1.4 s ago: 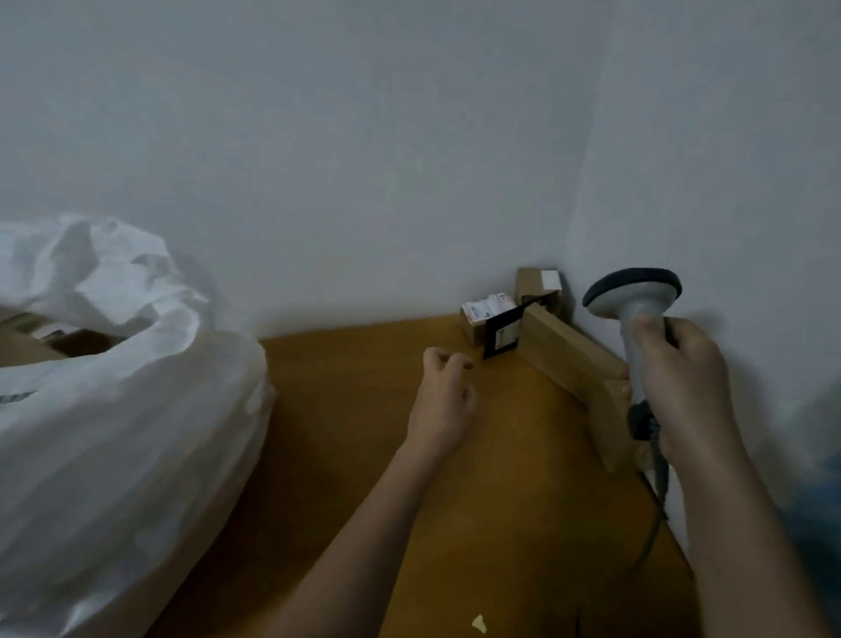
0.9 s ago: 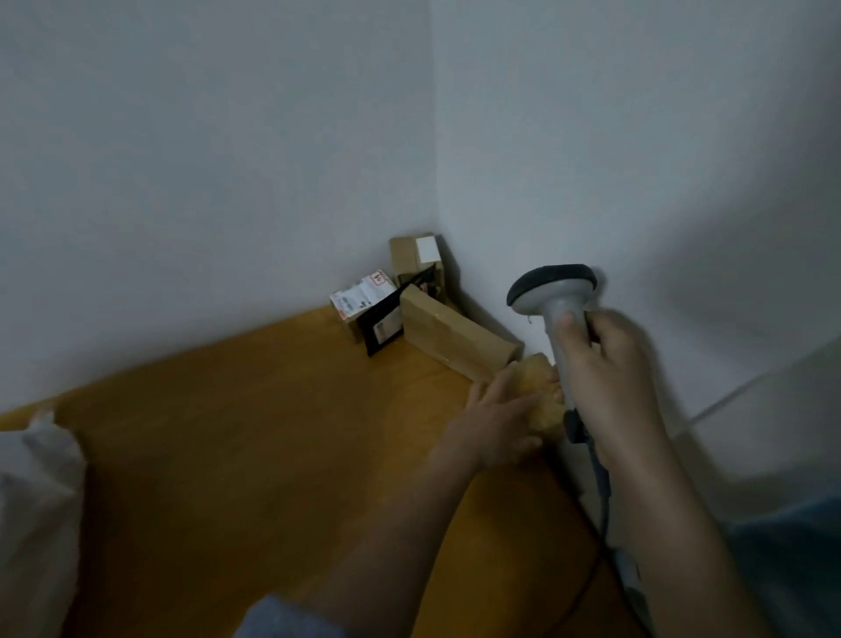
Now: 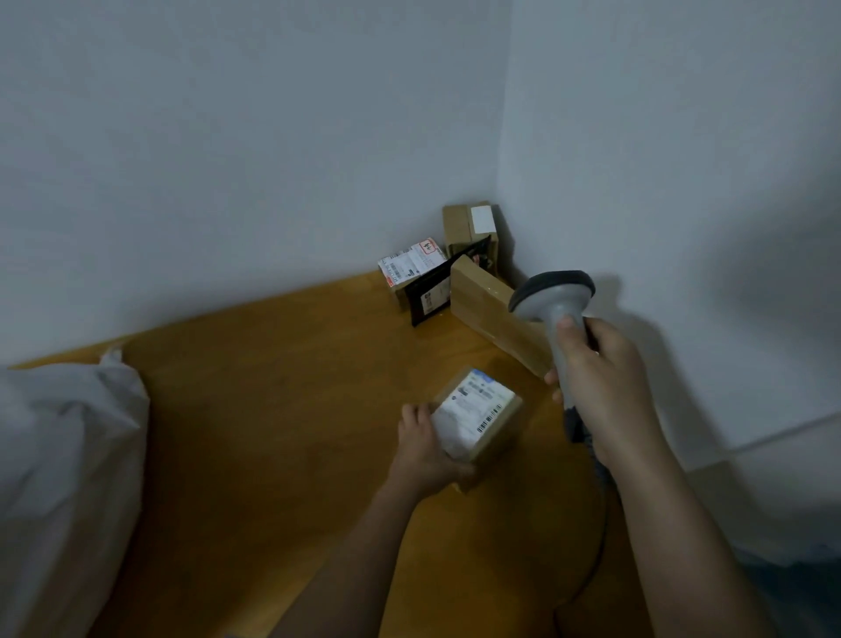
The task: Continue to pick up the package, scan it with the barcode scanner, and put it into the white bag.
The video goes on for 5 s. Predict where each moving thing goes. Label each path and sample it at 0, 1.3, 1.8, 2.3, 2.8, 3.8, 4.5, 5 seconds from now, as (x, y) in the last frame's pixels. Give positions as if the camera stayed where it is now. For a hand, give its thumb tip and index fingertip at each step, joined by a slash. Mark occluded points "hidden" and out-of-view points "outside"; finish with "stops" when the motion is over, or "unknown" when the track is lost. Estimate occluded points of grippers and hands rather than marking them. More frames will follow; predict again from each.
gray barcode scanner: (557, 316) hidden hidden hidden hidden outside outside outside
large white woven bag: (63, 487) (63, 487) (63, 487) (63, 487) (63, 487) hidden hidden outside
taped cardboard box with blue-marked label: (476, 421) outside outside hidden outside outside outside outside
left hand: (476, 469)/(430, 400) (49, 612)/outside outside unknown

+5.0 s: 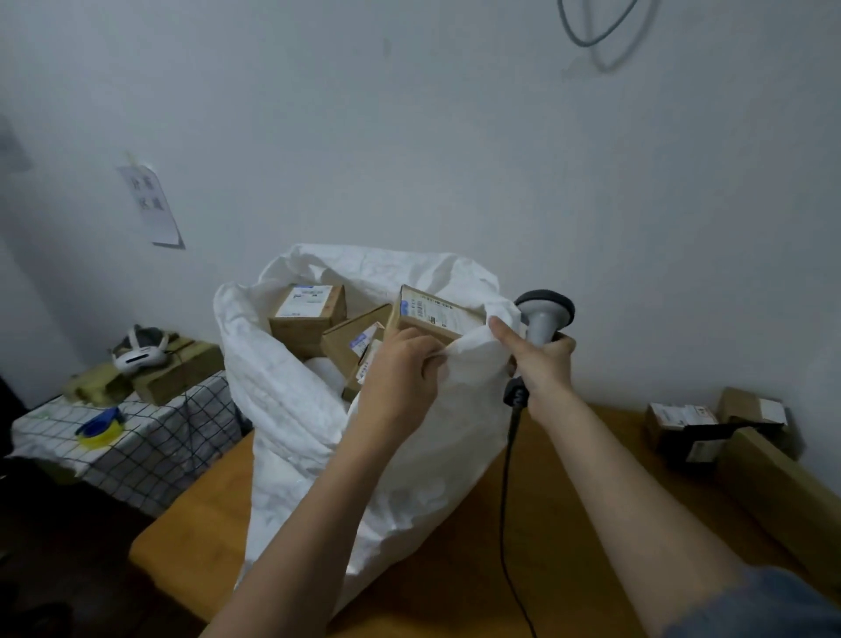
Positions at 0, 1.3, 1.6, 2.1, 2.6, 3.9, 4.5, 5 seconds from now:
gray barcode scanner: (543, 322) (460, 253) (455, 259) (480, 205) (458, 200) (449, 200) (486, 200) (476, 179)
large white woven bag: (355, 428) (371, 396) (364, 387) (359, 355) (353, 343) (357, 351) (358, 356) (340, 350)
left hand: (435, 354)/(439, 357) (253, 296)/(258, 299) (286, 280)/(278, 284) (256, 224)/(254, 240) (243, 234)/(242, 244) (253, 253)/(257, 258) (251, 254)/(257, 257) (229, 256)/(234, 260)
right hand: (490, 318)/(545, 331) (441, 280)/(468, 266) (420, 282)/(466, 267) (451, 236)/(490, 219) (434, 221)/(466, 209) (423, 218)/(456, 209) (454, 223)/(492, 210) (437, 202)/(485, 192)

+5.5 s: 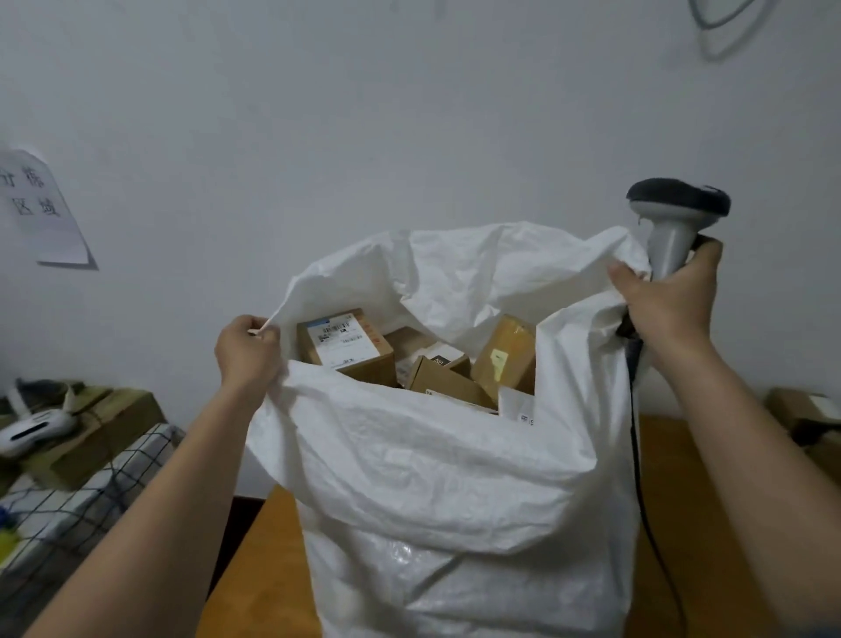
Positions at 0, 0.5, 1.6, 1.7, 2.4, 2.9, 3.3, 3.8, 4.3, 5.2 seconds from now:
gray barcode scanner: (674, 226) (719, 271) outside outside outside outside outside outside outside outside
large white woven bag: (453, 447) (468, 464) (401, 465) stops
flat cardboard box: outside outside outside outside outside (786, 514) (748, 529) (703, 516) (672, 481) (702, 371)
left hand: (267, 329)/(272, 331) (357, 340)/(367, 306) (791, 617)/(765, 552) outside outside outside outside outside outside outside
right hand: (620, 258)/(672, 242) (658, 295)/(711, 279) outside outside outside outside outside outside outside outside

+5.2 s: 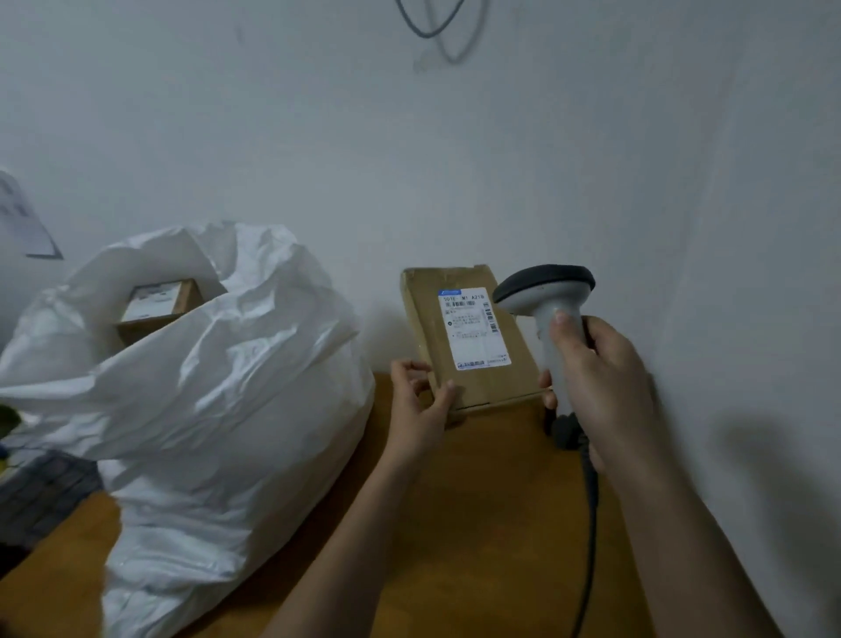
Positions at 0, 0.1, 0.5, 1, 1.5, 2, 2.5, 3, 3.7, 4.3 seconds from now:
gray barcode scanner: (552, 313) (542, 294) (437, 286) (421, 300) (589, 338) (633, 357) (642, 368) (588, 330) (547, 300) (511, 281)
flat cardboard box: (470, 337) (448, 301) (189, 225) (177, 341) stops
black padded mailer: (588, 411) (588, 411) (588, 411) (588, 411) (588, 411) (582, 412) (567, 419) (520, 383) (497, 360) (491, 336)
left hand: (451, 381)/(430, 364) (423, 343)/(409, 330) (186, 243)/(161, 247) (278, 285)/(248, 267) (466, 342)/(456, 322) (552, 390)/(551, 375) (532, 402)/(541, 403) (489, 403)/(492, 398) (457, 394)/(461, 388) (438, 375)/(442, 370)
right hand: (560, 307)/(541, 337) (548, 291)/(530, 318) (442, 283)/(431, 312) (423, 299)/(416, 325) (591, 332)/(577, 355) (637, 354)/(623, 368) (646, 364)/(632, 379) (593, 326)/(577, 339) (550, 299)/(538, 323) (517, 280)/(503, 305)

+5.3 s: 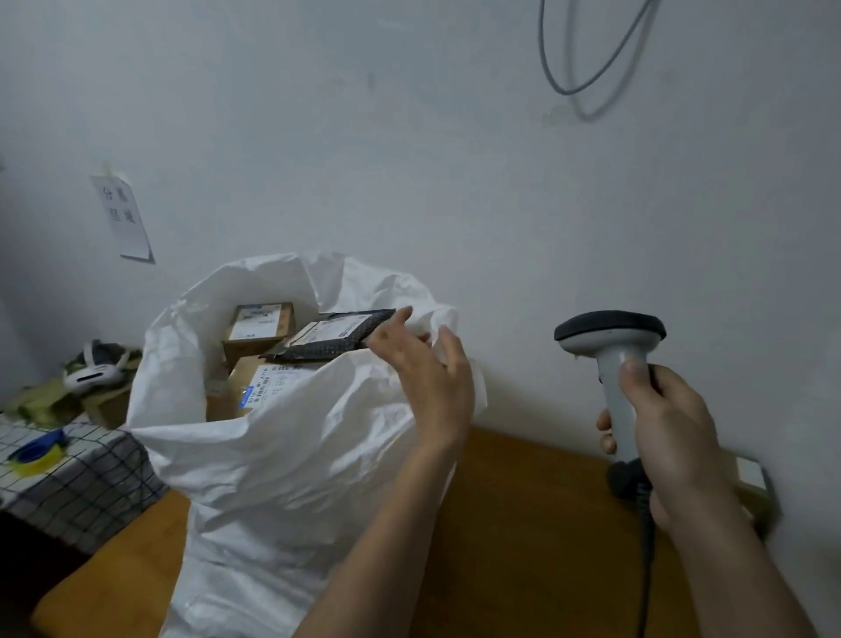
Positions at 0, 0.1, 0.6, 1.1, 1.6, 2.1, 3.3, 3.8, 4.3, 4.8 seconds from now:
gray barcode scanner: (616, 359) (635, 363) (777, 410) (766, 465) (779, 475) (768, 466) (802, 408) outside (808, 387) (740, 375)
small box with red-stamped label: (664, 469) (664, 469) (664, 469) (667, 475) (662, 486) (687, 471) (626, 431) (620, 436) (619, 432) (613, 423)
left hand: (439, 326)/(413, 307) (473, 334)/(453, 312) (614, 420)/(609, 395) (656, 497)/(634, 446) (634, 500)/(639, 455) (652, 476)/(702, 422) (632, 473)/(574, 441) (626, 472)/(569, 444) (620, 465)/(569, 442) (612, 456)/(562, 433)
right hand: (629, 354)/(604, 377) (647, 358)/(622, 381) (784, 407)/(759, 425) (771, 465)/(757, 472) (756, 465)/(764, 479) (717, 465)/(740, 477) (827, 406)/(777, 435) outside/(810, 427) (838, 388)/(778, 420) (758, 374)/(721, 408)

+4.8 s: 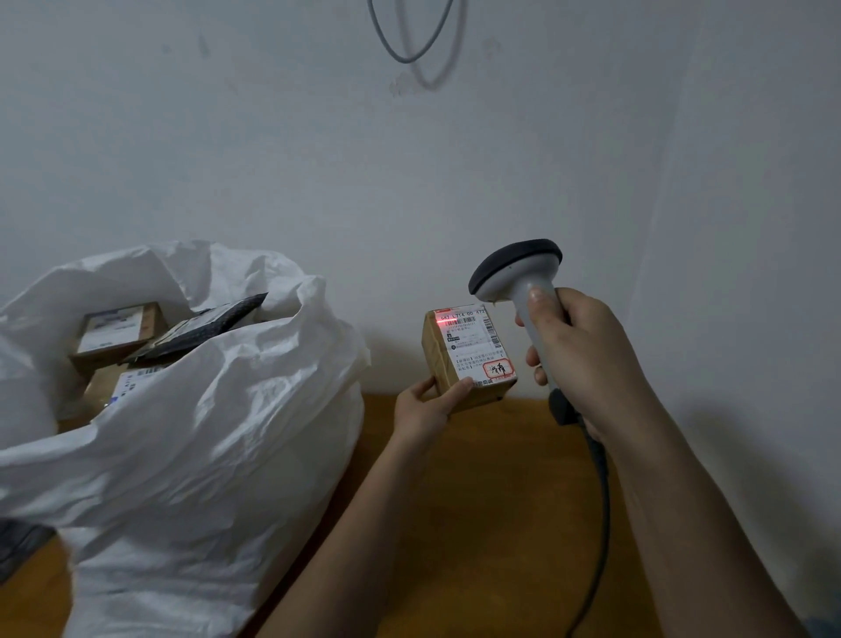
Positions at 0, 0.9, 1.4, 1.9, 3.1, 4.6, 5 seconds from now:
gray barcode scanner: (526, 288) (456, 235) (463, 264) (549, 283) (627, 369) (609, 404) (573, 432)
small box with red-stamped label: (469, 354) (247, 213) (91, 399) stops
square cardboard box with white sticker: (592, 378) (592, 378) (592, 378) hidden (589, 379) (510, 398) (482, 475)
left hand: (471, 381)/(438, 374) (267, 244)/(234, 242) (319, 286)/(286, 292) (410, 288)/(377, 264) (613, 404)/(603, 388) (495, 445)/(492, 405) (418, 511)/(444, 482)
right hand: (534, 284)/(520, 318) (470, 234)/(444, 259) (476, 262)/(451, 288) (559, 282)/(538, 301) (632, 370)/(619, 376) (553, 396)/(601, 405) (528, 432)/(549, 442)

